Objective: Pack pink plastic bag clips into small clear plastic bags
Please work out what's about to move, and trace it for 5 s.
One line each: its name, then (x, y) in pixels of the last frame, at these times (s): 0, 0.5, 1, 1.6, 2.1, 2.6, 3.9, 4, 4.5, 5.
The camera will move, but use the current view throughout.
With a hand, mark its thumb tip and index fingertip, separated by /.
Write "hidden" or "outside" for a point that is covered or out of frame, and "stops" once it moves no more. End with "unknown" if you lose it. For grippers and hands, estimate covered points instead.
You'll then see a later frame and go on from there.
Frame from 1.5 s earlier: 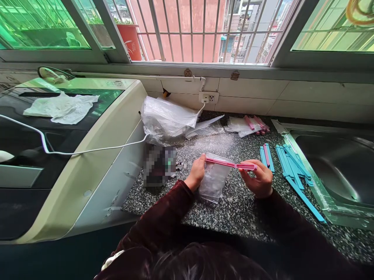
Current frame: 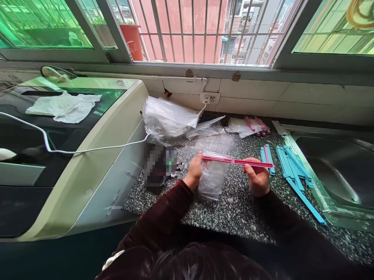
pink plastic bag clip: (234, 162) (234, 162) (237, 166) (245, 162) (243, 163) (245, 165) (238, 167) (237, 167) (234, 167) (228, 166)
small folded clear plastic bag: (212, 176) (212, 176) (214, 176) (217, 176) (219, 177) (220, 180) (216, 175) stops
left hand: (203, 149)/(207, 159) (203, 148)/(206, 160) (206, 150)/(209, 161) (217, 161)/(214, 162) (220, 163)/(216, 165) (221, 164)/(219, 163) (217, 159)/(215, 160) (217, 159)/(215, 161) (218, 160)/(214, 162) (218, 160)/(213, 163)
right hand: (245, 164)/(244, 161) (245, 164)/(242, 162) (233, 170)/(236, 164) (242, 164)/(243, 162) (236, 164)/(236, 163) (236, 166)/(237, 165) (238, 169)/(239, 167) (238, 170)/(238, 167) (237, 170)/(237, 167) (235, 170)/(235, 167)

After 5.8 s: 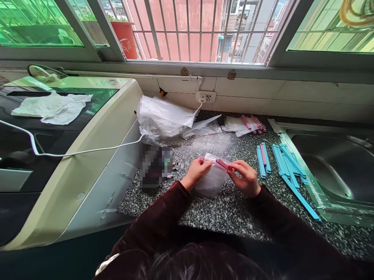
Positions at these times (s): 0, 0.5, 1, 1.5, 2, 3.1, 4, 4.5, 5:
small folded clear plastic bag: (211, 177) (211, 178) (211, 179) (211, 180) (212, 182) (212, 185) (213, 186) (222, 176) (223, 175)
left hand: (214, 161)/(210, 165) (215, 162)/(209, 166) (216, 163)/(212, 165) (217, 165)/(214, 165) (216, 161)/(211, 166) (218, 165)/(214, 169) (219, 165)/(211, 172) (222, 172)/(218, 178) (222, 176)/(219, 178)
right hand: (229, 171)/(226, 166) (227, 171)/(223, 167) (226, 170)/(222, 167) (226, 170)/(223, 167) (225, 170)/(222, 169) (222, 174)/(223, 176) (222, 173)/(223, 175) (231, 166)/(231, 168) (231, 165)/(232, 168)

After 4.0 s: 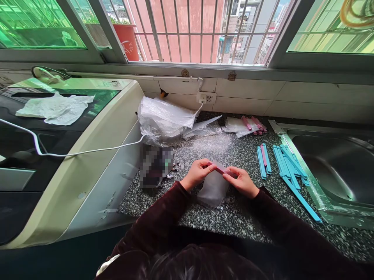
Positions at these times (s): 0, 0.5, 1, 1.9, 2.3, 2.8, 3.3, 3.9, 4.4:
pink plastic bag clip: (219, 169) (226, 161) (227, 161) (218, 163) (219, 165) (223, 159) (246, 132) (253, 119) (252, 120)
small folded clear plastic bag: (213, 187) (222, 177) (223, 176) (214, 178) (215, 182) (222, 176) (238, 143) (244, 125) (242, 124)
left hand: (219, 165)/(211, 173) (222, 173)/(218, 178) (222, 176)/(219, 179) (213, 160)/(213, 161) (217, 164)/(215, 164) (224, 159)/(222, 163) (236, 144)/(232, 146) (237, 130)/(234, 123) (234, 129)/(234, 123)
right hand: (222, 174)/(223, 176) (231, 167)/(231, 169) (231, 166)/(232, 169) (223, 175)/(225, 178) (227, 169)/(227, 164) (233, 162)/(234, 164) (251, 139)/(254, 140) (254, 124)/(256, 125) (251, 123)/(255, 123)

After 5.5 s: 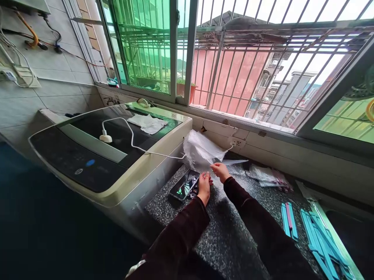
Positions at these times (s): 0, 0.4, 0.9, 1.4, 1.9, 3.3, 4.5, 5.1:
clear plastic zip bag: (203, 156) (210, 169) (233, 201) (234, 225) (234, 230) (232, 218) (236, 224) (231, 228)
left hand: (208, 170)/(207, 173) (207, 173)/(207, 177) (223, 218)/(220, 221) (218, 248)/(214, 255) (213, 214)/(214, 213) (221, 180)/(221, 181) (223, 228)/(218, 231) (212, 229)/(213, 232)
right hand: (209, 166)/(211, 168) (227, 179)/(230, 181) (261, 228)/(266, 235) (269, 275)/outside (264, 227)/(262, 227) (250, 186)/(248, 187) (267, 245)/(265, 250) (254, 262)/(254, 270)

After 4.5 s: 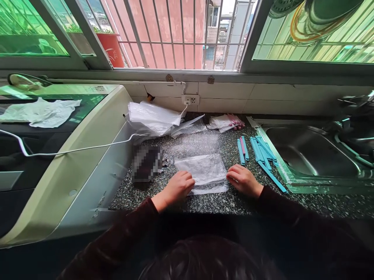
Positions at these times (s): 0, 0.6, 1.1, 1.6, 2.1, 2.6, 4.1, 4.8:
clear plastic zip bag: (203, 173) (200, 179) (200, 182) (201, 184) (201, 184) (202, 182) (204, 171) (204, 171)
left hand: (193, 182)/(191, 186) (186, 187)/(188, 188) (207, 178)/(209, 170) (208, 186)/(210, 172) (208, 187)/(210, 172) (197, 178)/(196, 165) (198, 158)/(198, 157) (203, 180)/(208, 170)
right hand: (228, 175)/(228, 179) (221, 192)/(222, 196) (221, 194)/(223, 198) (221, 186)/(220, 187) (220, 166)/(217, 164) (224, 161)/(221, 162) (216, 151)/(216, 153) (221, 158)/(221, 162)

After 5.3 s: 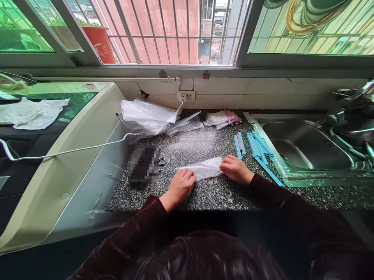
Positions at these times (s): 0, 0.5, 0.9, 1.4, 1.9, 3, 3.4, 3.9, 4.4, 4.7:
clear plastic zip bag: (201, 170) (202, 171) (203, 171) (200, 174) (200, 173) (192, 180) (193, 176) (198, 166) stops
left hand: (194, 179)/(194, 181) (197, 180)/(198, 175) (201, 178)/(202, 173) (204, 164)/(203, 160) (202, 164)/(199, 167) (198, 151)/(197, 156) stops
right hand: (220, 167)/(221, 170) (220, 176)/(221, 176) (220, 159)/(221, 159) (218, 157)/(219, 159) (211, 156)/(210, 152) (203, 158)/(209, 160) (204, 153)/(209, 156) (204, 156)/(208, 158) (239, 141)/(240, 144) (236, 140)/(238, 144)

